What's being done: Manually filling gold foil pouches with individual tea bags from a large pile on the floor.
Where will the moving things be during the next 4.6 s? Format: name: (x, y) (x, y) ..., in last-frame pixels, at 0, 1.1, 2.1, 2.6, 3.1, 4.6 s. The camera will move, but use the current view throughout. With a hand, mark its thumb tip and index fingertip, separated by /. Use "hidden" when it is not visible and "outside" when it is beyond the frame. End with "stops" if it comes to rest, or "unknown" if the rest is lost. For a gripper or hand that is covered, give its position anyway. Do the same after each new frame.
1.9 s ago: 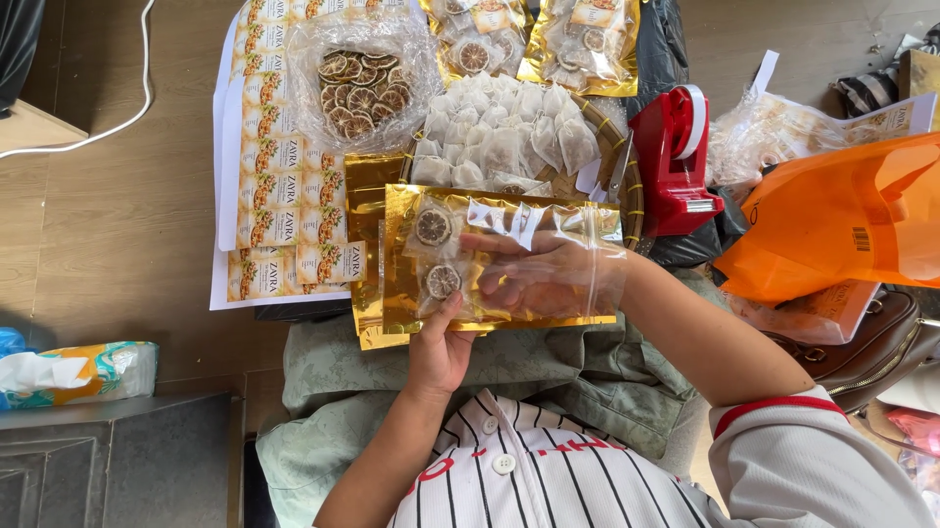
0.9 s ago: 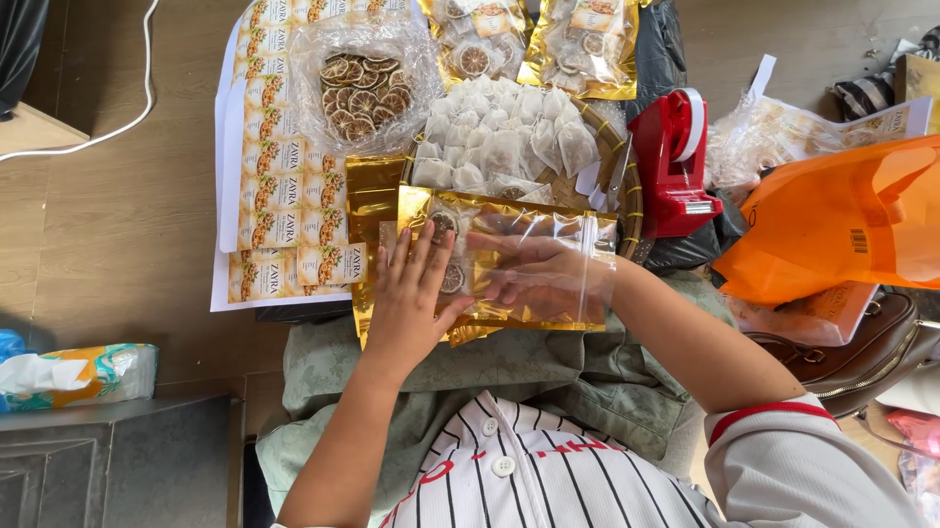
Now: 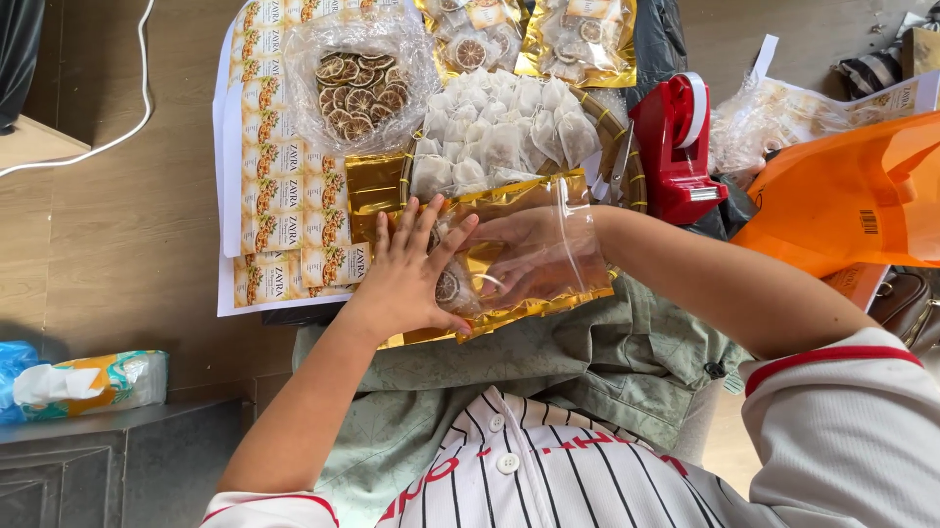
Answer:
gold foil pouch with clear front: (502, 255) (511, 247) (449, 252) (449, 248) (457, 243) (469, 249)
tea bag with dried citrus slice: hidden hidden (554, 220) (551, 216) (531, 241) (467, 268)
left hand: (475, 341)/(474, 218) (475, 328)/(465, 212) (494, 294)/(525, 204) (490, 291)/(505, 206) (508, 295)/(539, 212) (486, 306)/(516, 171)
right hand: (506, 285)/(451, 232) (571, 245)/(537, 223) (544, 205)/(541, 185) (567, 227)/(565, 202) (541, 226)/(527, 213) (504, 284)/(470, 261)

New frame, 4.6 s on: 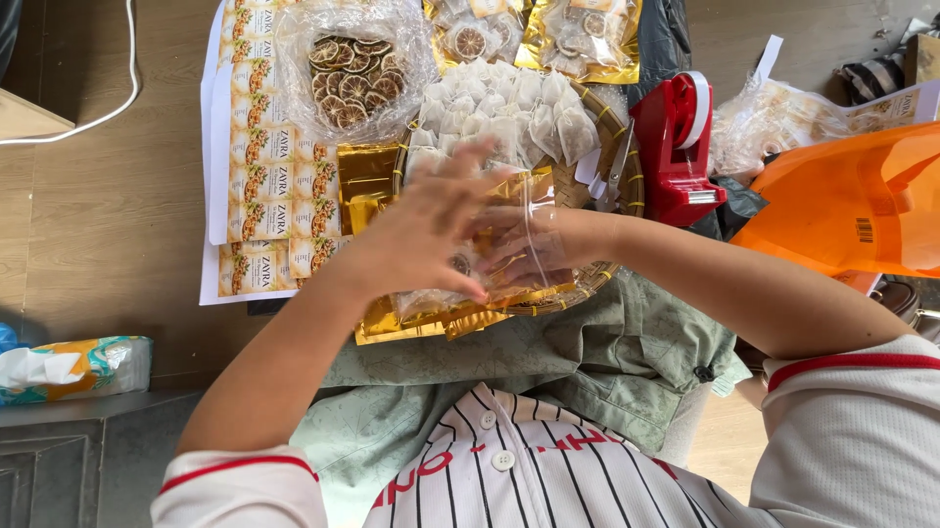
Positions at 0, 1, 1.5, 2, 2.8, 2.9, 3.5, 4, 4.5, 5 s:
tea bag with dried citrus slice: (464, 265) (443, 274) (438, 273) (434, 271) (445, 276) stops
left hand: (483, 304)/(518, 168) (425, 333)/(409, 222) (428, 333)/(406, 217) (429, 330)/(422, 225) (444, 301)/(426, 221) (445, 301)/(427, 221) (451, 298)/(429, 219) (447, 285)/(431, 220) (446, 288)/(432, 222) (443, 286)/(422, 220)
right hand: (502, 283)/(468, 258) (480, 286)/(445, 274) (478, 274)/(437, 255) (473, 276)/(423, 248) (467, 277)/(432, 252) (478, 286)/(438, 267) (454, 265)/(454, 235) (463, 271)/(444, 260) (500, 290)/(457, 257) (559, 226)/(552, 214)

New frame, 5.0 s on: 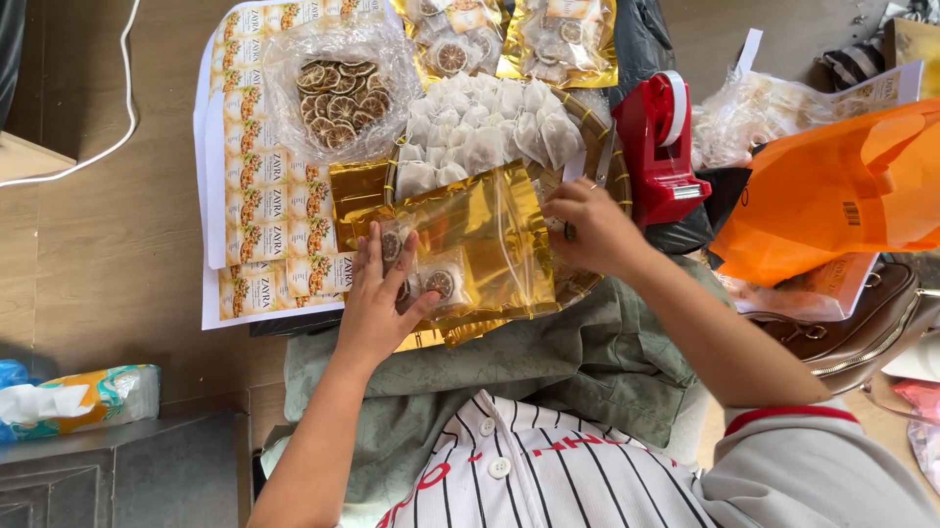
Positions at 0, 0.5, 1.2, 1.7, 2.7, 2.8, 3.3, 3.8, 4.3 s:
tea bag with dried citrus slice: hidden hidden (567, 214) (486, 236) (435, 253) (435, 253) (427, 239) (432, 236) (435, 236)
right hand: (551, 232)/(543, 220) (517, 277)/(519, 237) (575, 238)/(589, 161) (519, 253)/(514, 231) (518, 273)/(527, 258) (505, 276)/(502, 264) (485, 290)/(442, 262) (488, 272)/(448, 255) (495, 272)/(465, 260)

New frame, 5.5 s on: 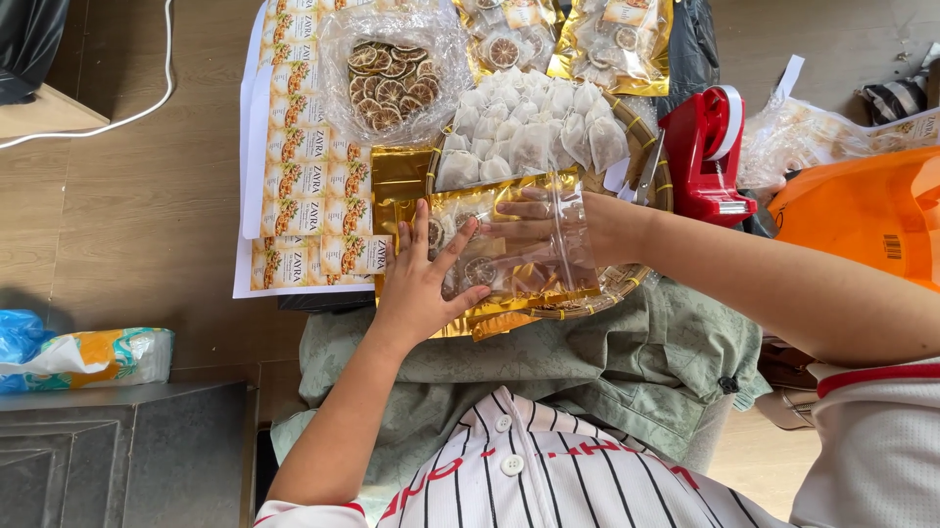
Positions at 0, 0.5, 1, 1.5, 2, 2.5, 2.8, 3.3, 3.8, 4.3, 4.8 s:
tea bag with dried citrus slice: hidden hidden hidden hidden (586, 197) (637, 192) (594, 213) (607, 208) (525, 212) (493, 238) (487, 251)
left hand: (490, 289)/(474, 219) (484, 279)/(474, 219) (486, 281)/(474, 218) (482, 280)/(470, 218) (474, 274)/(464, 216) (481, 286)/(461, 214) (485, 289)/(462, 212) (485, 291)/(461, 213) (488, 292)/(462, 212) (489, 301)/(464, 219) (485, 303)/(459, 219)
right hand: (538, 253)/(489, 262) (533, 262)/(494, 248) (532, 268)/(497, 250) (575, 230)/(556, 218) (580, 220)/(575, 162) (663, 186)/(685, 155) (616, 210)/(611, 194) (631, 199)/(625, 190) (557, 236)/(555, 208) (541, 259)/(517, 254) (566, 254)/(523, 269)

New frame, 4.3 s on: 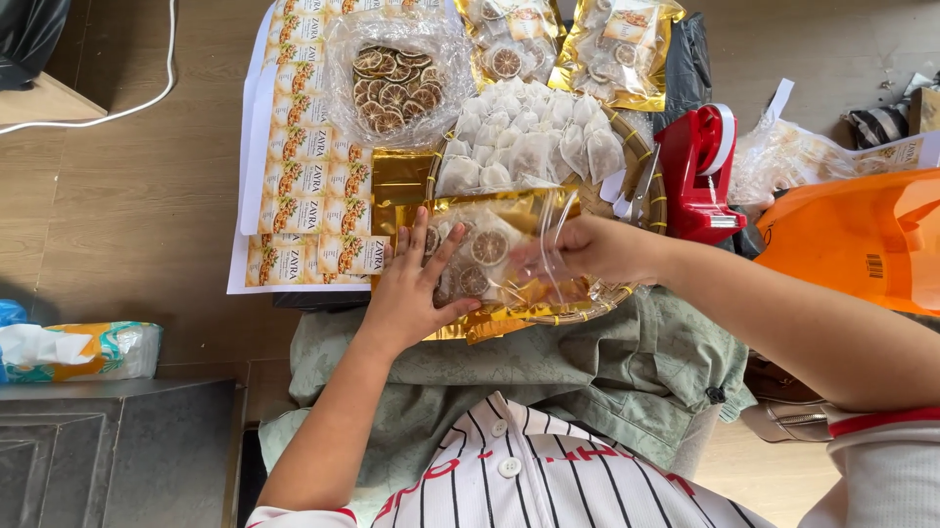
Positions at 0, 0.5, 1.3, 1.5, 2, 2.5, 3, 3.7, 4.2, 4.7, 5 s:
tea bag with dried citrus slice: (489, 246) (482, 258) (468, 264) stops
left hand: (483, 308)/(461, 226) (479, 310)/(456, 226) (479, 317)/(454, 227) (478, 314)/(453, 225) (472, 294)/(458, 230) (471, 292)/(454, 226) (479, 301)/(460, 225) (484, 305)/(458, 223) (485, 305)/(459, 223) (487, 305)/(449, 215) (487, 310)/(430, 212)
right hand: (536, 269)/(513, 263) (561, 264)/(518, 278) (522, 306)/(471, 290) (521, 306)/(467, 281) (500, 293)/(458, 278) (514, 303)/(468, 266) (531, 289)/(486, 270) (536, 281)/(491, 259) (539, 296)/(501, 274) (531, 302)/(495, 280) (527, 298)/(495, 263)

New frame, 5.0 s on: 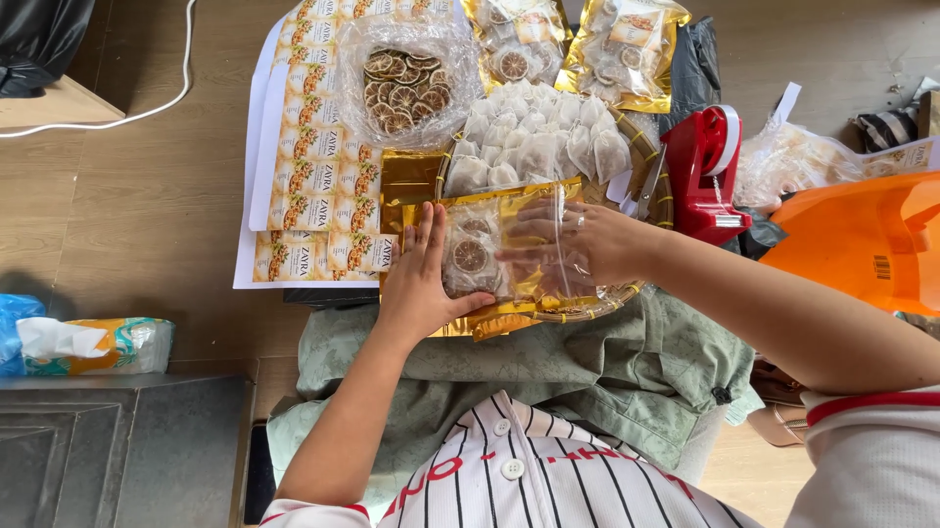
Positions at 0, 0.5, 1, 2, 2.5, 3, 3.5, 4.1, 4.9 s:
gold foil pouch with clear front: (495, 248) (491, 253) (497, 248) (496, 215) (495, 215) (497, 228) (502, 233) (499, 244) (497, 248)
tea bag with dried citrus slice: hidden hidden hidden hidden hidden (641, 207) (596, 226) (534, 265) (522, 269)
left hand: (495, 304)/(440, 207) (474, 290)/(446, 228) (485, 273)/(474, 216) (470, 290)/(443, 208) (468, 292)/(440, 209) (477, 297)/(448, 211) (485, 308)/(459, 216) (497, 319)/(469, 222) (499, 329)/(476, 225)
right hand: (535, 291)/(504, 257) (532, 270)/(494, 245) (537, 273)/(506, 249) (555, 242)/(546, 216) (529, 263)/(519, 230) (664, 203)/(671, 195) (622, 236)/(616, 201) (569, 255)/(560, 233) (546, 279)/(552, 255)

